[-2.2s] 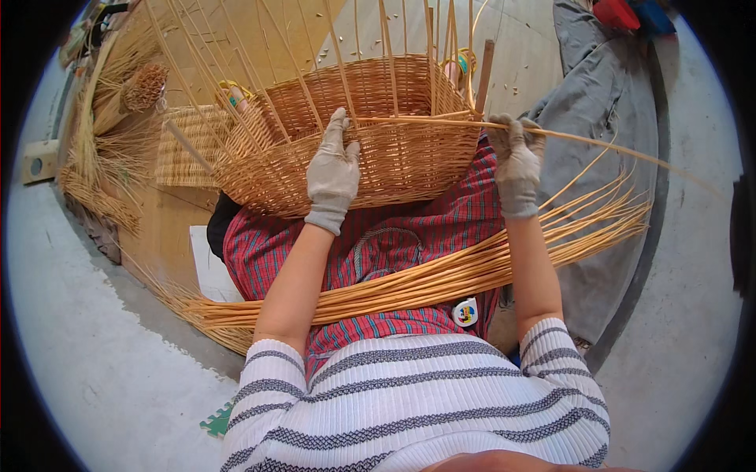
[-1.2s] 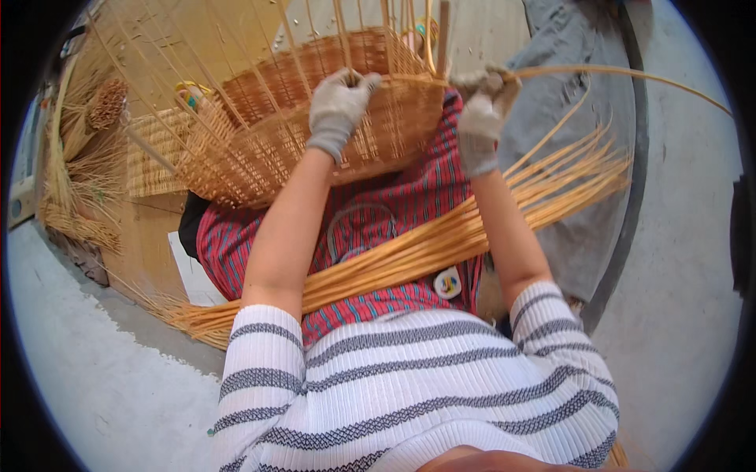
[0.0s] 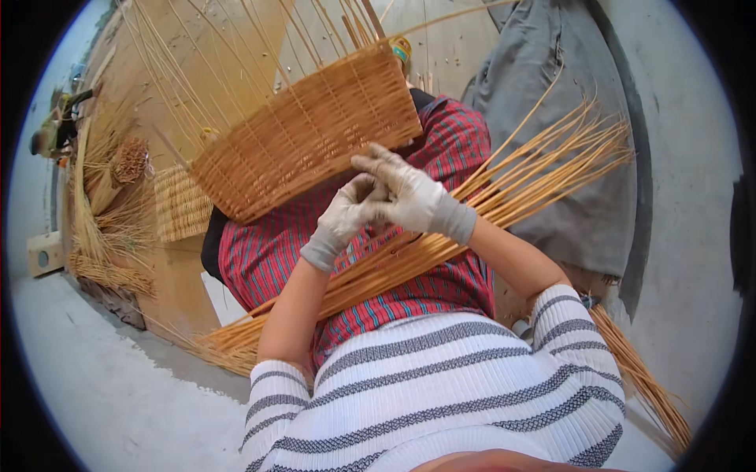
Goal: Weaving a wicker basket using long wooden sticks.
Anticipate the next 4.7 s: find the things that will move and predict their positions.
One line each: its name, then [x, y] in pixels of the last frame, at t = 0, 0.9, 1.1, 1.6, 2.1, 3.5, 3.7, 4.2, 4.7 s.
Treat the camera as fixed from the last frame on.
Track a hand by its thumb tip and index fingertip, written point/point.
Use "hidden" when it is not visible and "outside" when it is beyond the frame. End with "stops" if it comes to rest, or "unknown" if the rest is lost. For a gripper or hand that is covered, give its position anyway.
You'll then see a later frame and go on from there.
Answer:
partly woven wicker basket: [307, 132] [301, 125] [300, 124] [293, 118] [305, 132] [305, 142] [305, 152] stops
small blue and white tape measure: [380, 195] [408, 139] [413, 162] [408, 156] [415, 115] [430, 166] [438, 193] [457, 267] [457, 267]
right hand: [371, 209]/[362, 154] [395, 119]/[392, 130] [401, 137]/[398, 151] [401, 136]/[399, 150] [402, 97]/[401, 112] [408, 147]/[408, 157] [418, 263]/[408, 241] [369, 241]/[359, 250] [374, 229]/[360, 208]

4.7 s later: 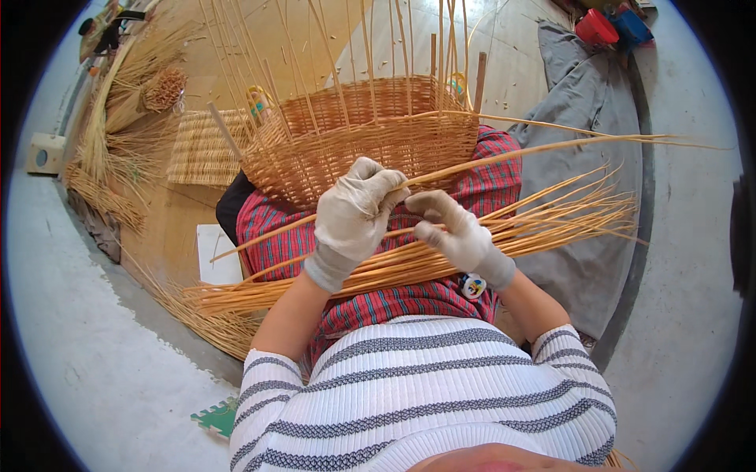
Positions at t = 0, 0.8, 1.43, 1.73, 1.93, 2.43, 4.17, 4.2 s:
partly woven wicker basket: [358, 139] [364, 141] [371, 136] [369, 138] [368, 137] [379, 138] stops
long wicker weaving strands: [455, 170] [516, 124] [439, 67] [538, 107] [537, 115] [481, 61] [414, 128] [412, 126]
left hand: [398, 194]/[401, 184] [352, 152]/[338, 122] [402, 122]/[397, 133] [397, 118]/[393, 128] [406, 112]/[383, 116] [455, 123]/[451, 134] [369, 99]/[374, 103] [369, 95]/[374, 101]
right hand: [422, 226]/[415, 203] [563, 124]/[569, 119] [460, 18]/[451, 5] [508, 106]/[517, 93] [517, 117]/[511, 111] [492, 61]/[494, 54] [463, 116]/[478, 102] [460, 120]/[475, 108]

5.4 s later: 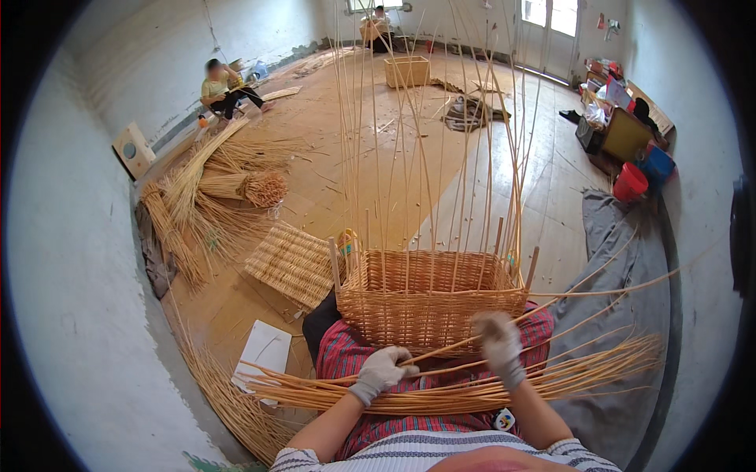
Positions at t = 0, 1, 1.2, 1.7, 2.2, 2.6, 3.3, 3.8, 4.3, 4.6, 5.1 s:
partly woven wicker basket: [431, 301] [431, 301] [431, 301] [432, 302] [430, 302] [433, 299] [442, 301] [439, 297] [435, 301] [441, 298] [446, 298]
long wicker weaving strands: [484, 336] [536, 261] [492, 263] [499, 266] [461, 194] [516, 251] [558, 257] [523, 203] [527, 197] [576, 256] [597, 261]
left hand: [417, 371]/[409, 366] [397, 326]/[401, 328] [416, 309]/[415, 301] [417, 293]/[412, 278] [442, 288]/[437, 303] [448, 295]/[441, 302] [440, 293]/[436, 290] [488, 292]/[477, 304] [480, 284]/[470, 298] [487, 289]/[478, 298] [477, 287]/[469, 279]
right hand: [476, 329]/[477, 317] [551, 293]/[556, 287] [538, 289]/[544, 282] [529, 297]/[534, 294] [444, 207]/[443, 188] [531, 292]/[519, 285] [516, 290]/[515, 287] [488, 230]/[496, 213] [496, 199]/[495, 196] [571, 285]/[560, 284] [537, 305]/[531, 309]

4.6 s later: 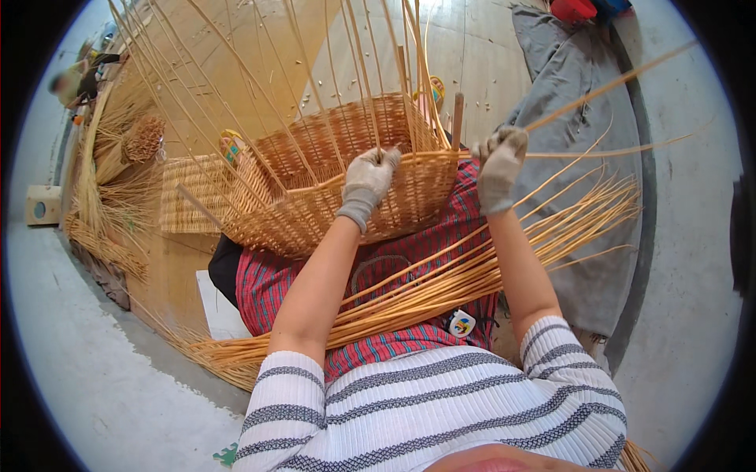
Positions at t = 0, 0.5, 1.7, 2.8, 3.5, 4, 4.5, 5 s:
partly woven wicker basket: [340, 179] [345, 178] [329, 193] [329, 187] [332, 189] [342, 180] stops
long wicker weaving strands: [532, 126] [582, 143] [582, 143] hidden hidden hidden hidden hidden
long wicker weaving strands: hidden hidden [416, 257] [444, 152] [280, 63] [444, 120] [359, 42] [504, 120]
left hand: [399, 148]/[391, 162] [382, 150]/[371, 140] [315, 255]/[313, 236] [282, 204]/[263, 184] [308, 170]/[309, 186] [324, 162]/[311, 168] [371, 147]/[367, 168] [382, 122]/[339, 123]
right hand: [520, 128]/[504, 127] [477, 156]/[468, 162] [405, 263]/[405, 260] [440, 150]/[444, 144] [270, 75]/[266, 51] [420, 129]/[404, 134] [333, 49]/[328, 21] [489, 129]/[471, 123]

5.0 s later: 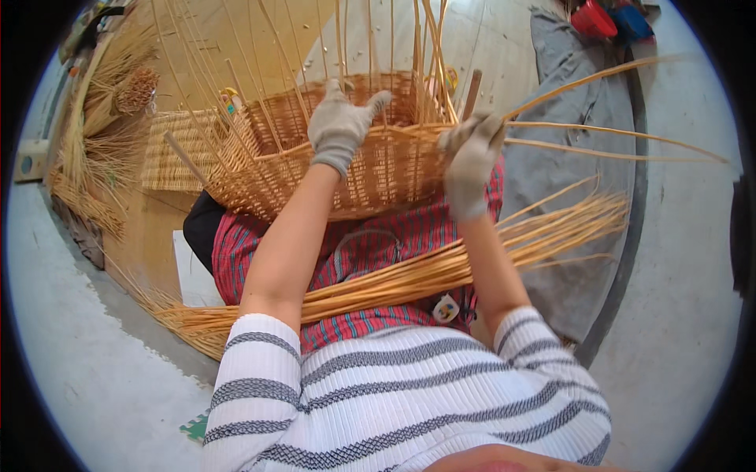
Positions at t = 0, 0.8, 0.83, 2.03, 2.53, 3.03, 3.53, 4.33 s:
partly woven wicker basket: [337, 151] [326, 153] [323, 155] [293, 166] [306, 160] [306, 156] [320, 154] [316, 155]
long wicker weaving strands: [514, 113] [496, 123] [505, 121] hidden hidden hidden hidden hidden
long wicker weaving strands: hidden hidden hidden [289, 166] [296, 164] [320, 152] [171, 60] [436, 105]
left hand: [389, 95]/[343, 91] [424, 119]/[413, 105] [415, 127]/[404, 108] [247, 182]/[238, 162] [248, 180]/[233, 158] [267, 141]/[261, 139] [286, 137]/[294, 156] [326, 127]/[318, 120]
right hand: [498, 120]/[480, 110] [486, 127]/[491, 119] [473, 141]/[475, 131] [377, 131]/[383, 122] [391, 129]/[390, 123] [379, 132]/[380, 127] [249, 49]/[258, 18] [431, 104]/[442, 97]

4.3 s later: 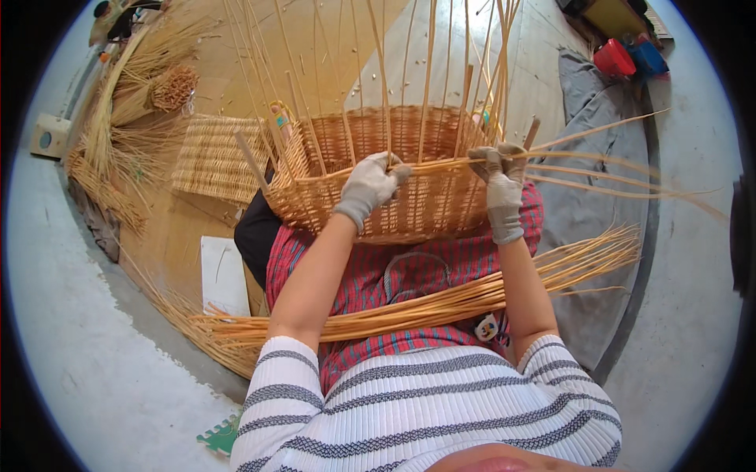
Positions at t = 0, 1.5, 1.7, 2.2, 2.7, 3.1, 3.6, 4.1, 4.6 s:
partly woven wicker basket: [384, 177] [407, 172] [393, 169] [399, 172] [405, 176] [395, 180] stops
long wicker weaving strands: [526, 153] [602, 171] [590, 162] [654, 173] [654, 173] [654, 173] hidden hidden hidden
long wicker weaving strands: hidden hidden hidden hidden [427, 281] [483, 192] [473, 214] [449, 189] [453, 194]
left hand: [396, 152]/[387, 145] [464, 150]/[454, 166] [460, 161]/[450, 168] [317, 197]/[310, 171] [318, 193]/[314, 166] [306, 231]/[309, 217] [304, 239]/[307, 235] [293, 202]/[279, 180] [296, 200]/[283, 181]
right hand: [493, 145]/[501, 139] [522, 139]/[531, 111] [510, 189]/[519, 167] [457, 187]/[473, 145] [414, 300]/[406, 280] [474, 196]/[475, 191] [393, 234]/[390, 217] [410, 182]/[418, 180] [403, 184]/[413, 183]

